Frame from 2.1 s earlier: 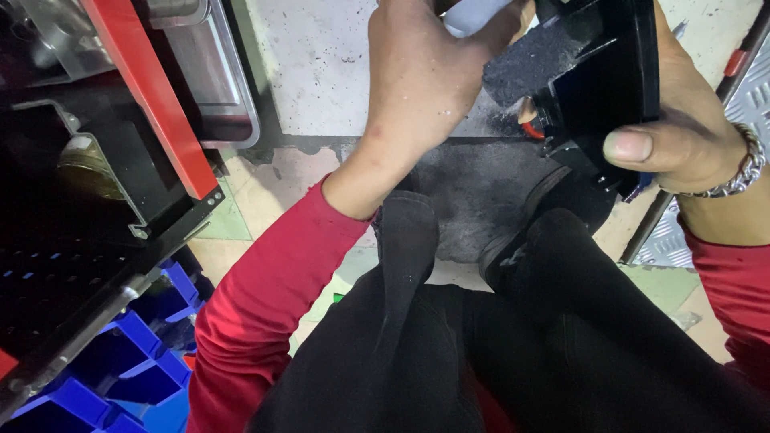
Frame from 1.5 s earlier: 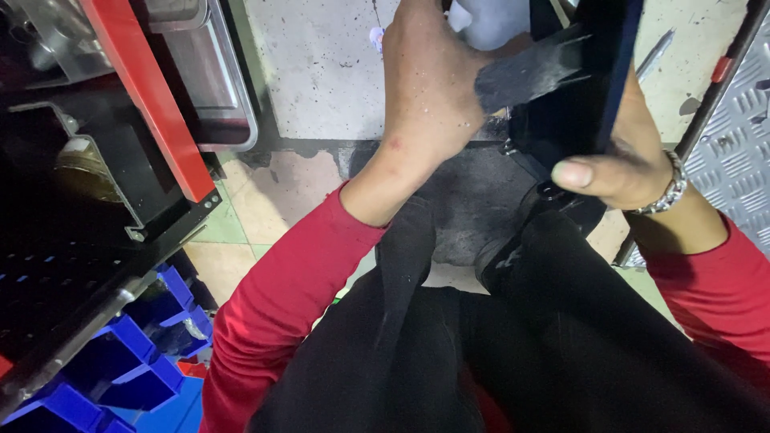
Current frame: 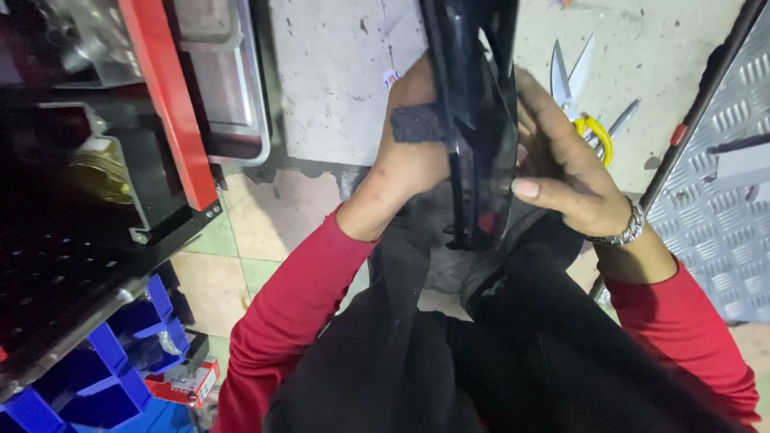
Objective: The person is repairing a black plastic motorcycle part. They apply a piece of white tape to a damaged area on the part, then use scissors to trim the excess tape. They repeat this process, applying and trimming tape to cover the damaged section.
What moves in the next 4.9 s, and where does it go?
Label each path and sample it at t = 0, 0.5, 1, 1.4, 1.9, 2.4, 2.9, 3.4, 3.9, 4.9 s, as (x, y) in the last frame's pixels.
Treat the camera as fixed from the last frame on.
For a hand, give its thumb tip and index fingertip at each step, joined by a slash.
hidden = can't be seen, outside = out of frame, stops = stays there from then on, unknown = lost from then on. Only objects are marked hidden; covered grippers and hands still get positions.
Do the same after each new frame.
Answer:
glossy black plastic motorcycle panel: (475, 72) (547, 22) (511, 45) (511, 41) (514, 32) (517, 30) (563, 22) (571, 21) (542, 22) (531, 16)
piece of white tape: hidden (479, 75) (468, 69) (465, 65) (469, 60) (471, 59) (484, 71) (496, 69) (470, 115) (491, 44)
left hand: (472, 91)/(476, 64) (472, 123)/(475, 47) (502, 81)/(471, 61) (502, 69)/(473, 58) (505, 64)/(470, 51) (510, 69)/(468, 46) (470, 113)/(462, 66) (485, 69)/(476, 61) (482, 108)/(470, 118) (425, 82)/(461, 42)
right hand: (519, 187)/(511, 73) (544, 185)/(483, 132) (510, 193)/(497, 96) (517, 183)/(496, 108) (516, 178)/(487, 111) (519, 177)/(493, 104) (568, 175)/(499, 116) (572, 191)/(509, 124) (546, 159)/(529, 58) (527, 154)/(528, 50)

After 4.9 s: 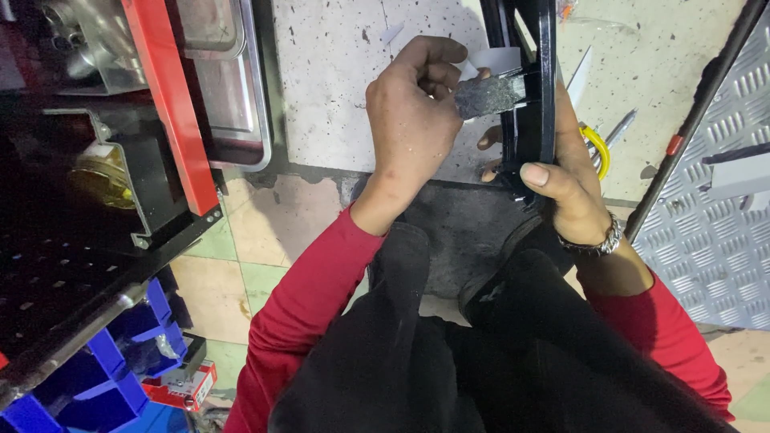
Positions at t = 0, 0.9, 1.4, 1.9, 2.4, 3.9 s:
glossy black plastic motorcycle panel: (529, 36) (531, 43) (506, 47) (503, 43) (501, 43) (526, 35)
piece of white tape: (491, 60) (484, 77) (474, 75) (479, 81) (460, 78) (471, 94)
left hand: (426, 95)/(462, 58) (499, 85)/(451, 101) (506, 78)/(472, 101) (500, 98)/(482, 94) (497, 72)/(492, 86) (468, 114)/(466, 88)
right hand: (524, 168)/(527, 66) (533, 189)/(523, 98) (512, 191)/(517, 85) (511, 189)/(514, 89) (511, 194)/(509, 94) (538, 197)/(493, 129)

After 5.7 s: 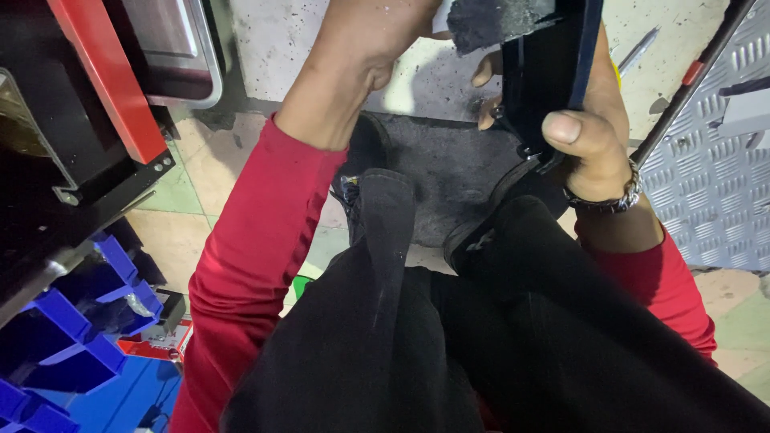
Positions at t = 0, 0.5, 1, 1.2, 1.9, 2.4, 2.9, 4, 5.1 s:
glossy black plastic motorcycle panel: (556, 42) (583, 38) (554, 39) (579, 35) outside outside outside outside outside
piece of white tape: hidden (464, 10) (460, 14) (457, 16) outside outside outside outside outside
right hand: (547, 123)/(537, 25) (581, 116)/(523, 29) (549, 119)/(530, 0) (579, 114)/(520, 46) (599, 128)/(526, 57) (584, 129)/(524, 40) (537, 140)/outside (547, 139)/outside (553, 125)/outside

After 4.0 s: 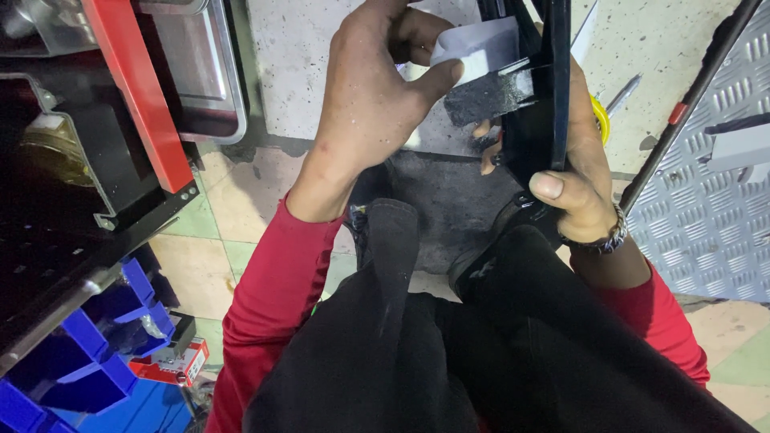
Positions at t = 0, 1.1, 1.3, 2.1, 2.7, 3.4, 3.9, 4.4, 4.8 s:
glossy black plastic motorcycle panel: (544, 42) (553, 35) (560, 35) (557, 24) (600, 16) (586, 10) (592, 3) outside outside
piece of white tape: (478, 48) (485, 38) (493, 32) (491, 36) (503, 33) (489, 60) (533, 45) (509, 99) (535, 98)
left hand: (457, 67)/(445, 34) (484, 52)/(452, 27) (470, 46)/(456, 23) (480, 25)/outside (449, 18)/(453, 12) (438, 65)/(449, 21) (498, 42)/(497, 38) (505, 96)/(490, 101) (499, 120)/(511, 125)
right hand: (534, 178)/(541, 40) (539, 167)/(538, 44) (548, 163)/(543, 40) (550, 161)/(538, 52) (600, 144)/(531, 64) (586, 179)/(494, 120) (570, 174)/(515, 88) (553, 158)/(554, 46) (572, 123)/(595, 28)

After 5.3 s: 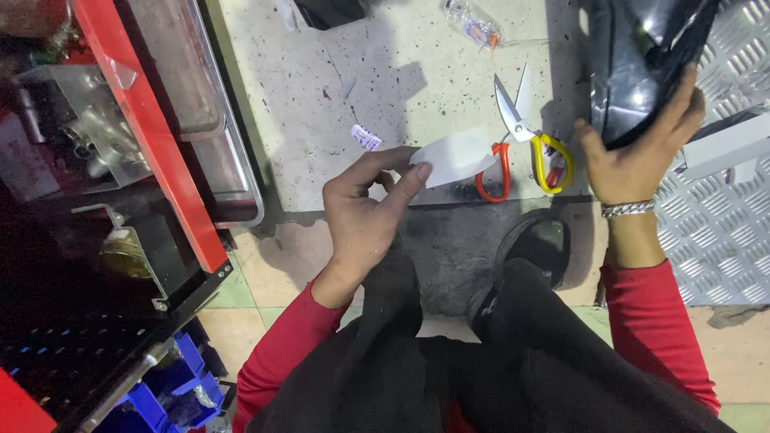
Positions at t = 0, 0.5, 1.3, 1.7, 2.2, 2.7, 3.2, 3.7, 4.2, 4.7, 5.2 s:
piece of white tape: (455, 158) (491, 152) (504, 210) (495, 211) (445, 195) (432, 152) (406, 146) (390, 152) (393, 158) (375, 153) (375, 137)
scissors with red and yellow handles: (521, 136) (521, 136) (521, 136) (521, 136) (521, 136) (521, 136) (521, 136) (521, 136) (521, 136) (525, 135) (499, 203)
left hand: (423, 169)/(418, 157) (451, 169)/(446, 154) (476, 210)/(484, 182) (473, 215)/(481, 197) (425, 208)/(430, 179) (417, 167)/(413, 144) (403, 155)/(391, 147) (389, 153)/(389, 149) (394, 156)/(381, 172) (386, 162)/(377, 153) (384, 148)/(371, 130)
right hand: (579, 119)/(692, 70) (500, 187)/(510, 167) (539, 183)/(537, 202) (528, 190)/(532, 208) (509, 174)/(512, 172) (563, 125)/(586, 98) (491, 189)/(530, 139) (478, 171)/(473, 172) (443, 182)/(440, 179) (508, 192)/(547, 132) (497, 258)/(487, 185)

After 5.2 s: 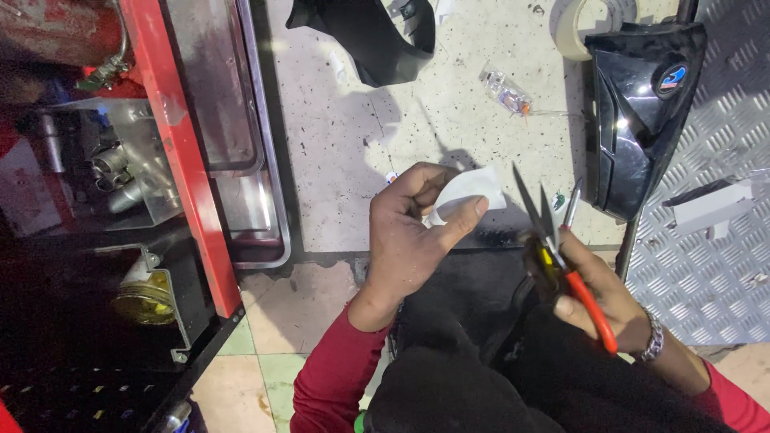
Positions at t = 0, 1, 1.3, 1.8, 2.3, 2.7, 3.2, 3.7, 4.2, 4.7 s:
piece of white tape: (472, 192) (487, 183) (493, 183) (496, 186) (495, 184) (494, 183) (495, 184) (500, 186) (503, 191) (491, 189)
scissors with red and yellow handles: (553, 253) (546, 253) (551, 252) (551, 250) (554, 251) (554, 250) (555, 250) (558, 250) (564, 254) (521, 231)
left hand: (483, 204)/(466, 186) (502, 195)/(485, 182) (508, 196)/(490, 181) (509, 197)/(491, 187) (509, 196)/(492, 188) (508, 194)/(493, 187) (510, 191)/(492, 191) (514, 194)/(499, 193) (518, 201)/(503, 196) (499, 205)/(495, 188)
right hand: (558, 304)/(535, 234) (533, 287)/(523, 232) (537, 282)/(525, 247) (538, 278)/(531, 256) (540, 273)/(533, 254) (541, 274)/(537, 258) (537, 276)/(546, 265) (535, 269)/(544, 262) (543, 271)/(535, 255) (517, 239)/(528, 205)

